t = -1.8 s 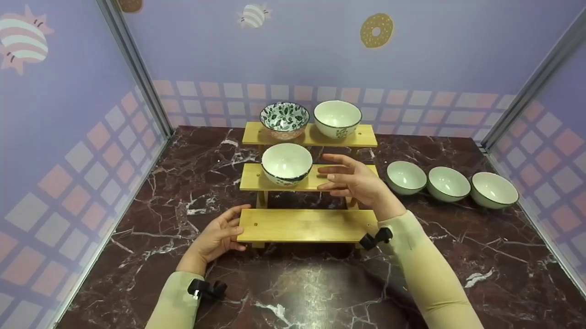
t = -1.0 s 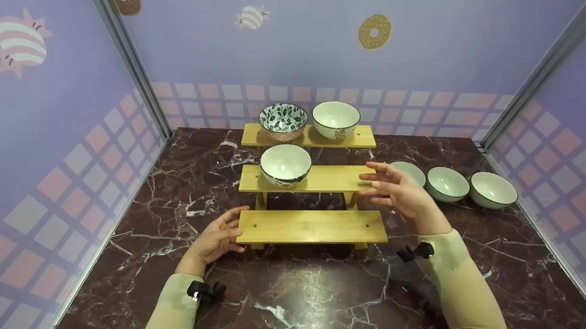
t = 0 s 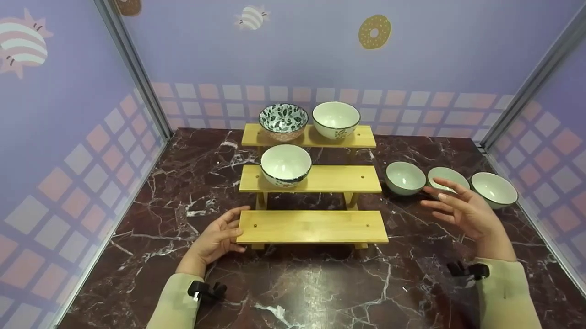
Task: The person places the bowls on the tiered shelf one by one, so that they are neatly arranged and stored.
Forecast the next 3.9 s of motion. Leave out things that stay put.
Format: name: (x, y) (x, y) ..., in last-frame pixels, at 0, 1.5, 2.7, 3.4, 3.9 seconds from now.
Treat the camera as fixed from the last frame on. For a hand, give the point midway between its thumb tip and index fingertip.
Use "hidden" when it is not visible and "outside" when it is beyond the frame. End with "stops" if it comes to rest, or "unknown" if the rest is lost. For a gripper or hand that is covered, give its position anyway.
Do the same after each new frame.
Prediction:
right hand: (434, 184) (498, 195) (496, 191) (502, 189) unknown

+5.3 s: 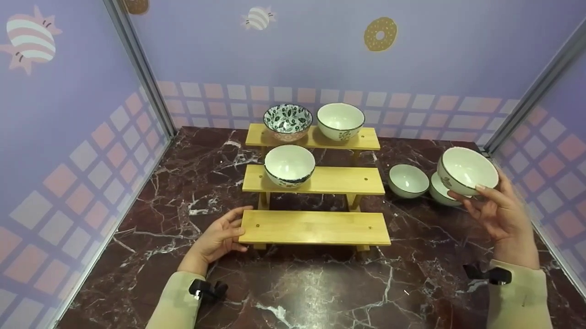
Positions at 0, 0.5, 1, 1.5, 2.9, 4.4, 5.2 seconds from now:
white bowl with dark rim and floral print: (468, 171) (440, 167) (406, 165) (372, 164) (343, 166) stops
right hand: (477, 171) (452, 165) (418, 160) (383, 159) (353, 160) (395, 154) (468, 156)

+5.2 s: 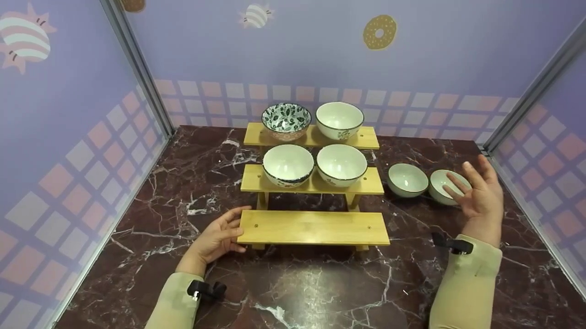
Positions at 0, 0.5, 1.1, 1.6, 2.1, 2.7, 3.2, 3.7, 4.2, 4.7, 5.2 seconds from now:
pale green bowl with dark rim: (449, 186) (449, 186) (449, 186) (449, 186) (451, 187) (451, 187) (457, 180) (455, 170) (443, 165) (418, 184) (389, 207)
right hand: (468, 156) (486, 174) (468, 187) (461, 188) (457, 188) (459, 189) (466, 181) (467, 171) (454, 164) (431, 180) (404, 200)

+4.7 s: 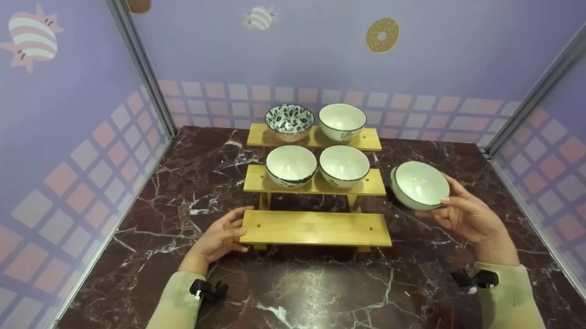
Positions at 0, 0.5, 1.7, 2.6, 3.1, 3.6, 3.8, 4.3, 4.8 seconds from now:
pale green bowl with dark rim: (420, 186) (392, 207) (315, 221) (290, 218) stops
right hand: (433, 182) (406, 201) (326, 211) (303, 208) (302, 208) (303, 207) (306, 207) (321, 211) (349, 207)

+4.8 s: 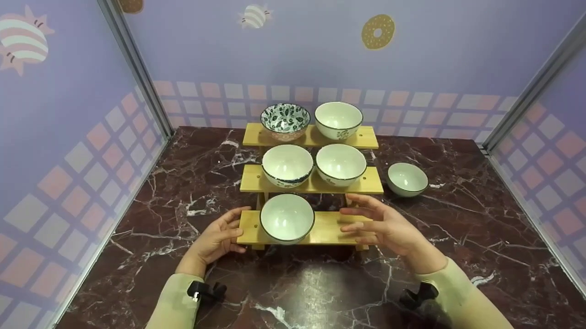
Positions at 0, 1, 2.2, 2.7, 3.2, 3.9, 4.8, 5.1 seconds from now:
pale green bowl with dark rim: (407, 179) (407, 179) (407, 179) (408, 179) (409, 179) (420, 179) (420, 195) (414, 202)
right hand: (347, 206) (414, 185) (414, 177) (413, 177) (415, 177) (428, 176) (429, 191) (423, 196)

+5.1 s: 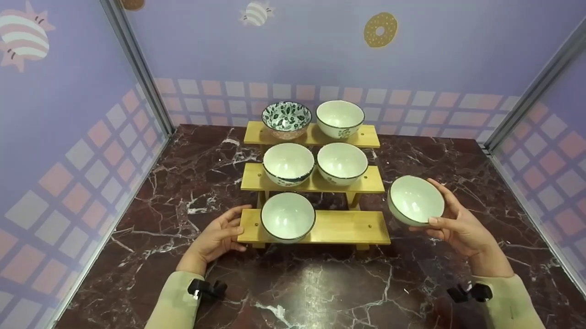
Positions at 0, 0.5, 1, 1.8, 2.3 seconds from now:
pale green bowl with dark rim: (416, 201) (390, 210) (359, 215) (346, 216) (346, 217)
right hand: (425, 196) (398, 203) (367, 207) (354, 209) (354, 209)

